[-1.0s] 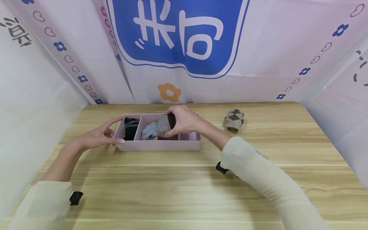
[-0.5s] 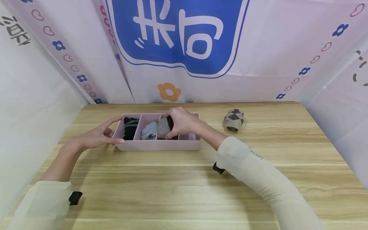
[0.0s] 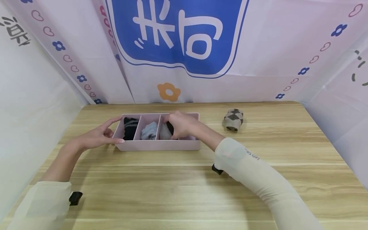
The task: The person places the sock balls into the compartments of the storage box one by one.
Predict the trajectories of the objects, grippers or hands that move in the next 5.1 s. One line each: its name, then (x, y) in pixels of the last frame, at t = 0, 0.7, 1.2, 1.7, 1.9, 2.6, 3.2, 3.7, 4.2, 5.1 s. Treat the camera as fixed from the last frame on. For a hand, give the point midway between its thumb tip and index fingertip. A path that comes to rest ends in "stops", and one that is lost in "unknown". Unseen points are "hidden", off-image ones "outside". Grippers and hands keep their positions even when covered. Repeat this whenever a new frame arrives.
right hand: (161, 132) (163, 129) (182, 121) (209, 118) (216, 117) (228, 118) (230, 119) (230, 120) (230, 120) (222, 119)

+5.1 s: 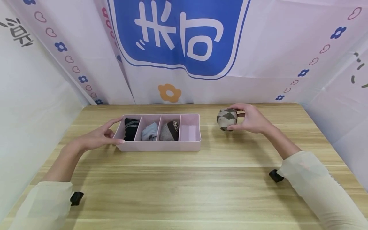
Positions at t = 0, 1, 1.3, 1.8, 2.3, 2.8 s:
beige argyle sock ball: (227, 119) (204, 120) (196, 122) (190, 124) (189, 130) (189, 131)
right hand: (222, 120) (199, 121) (190, 122) (184, 124) (183, 130) (182, 133)

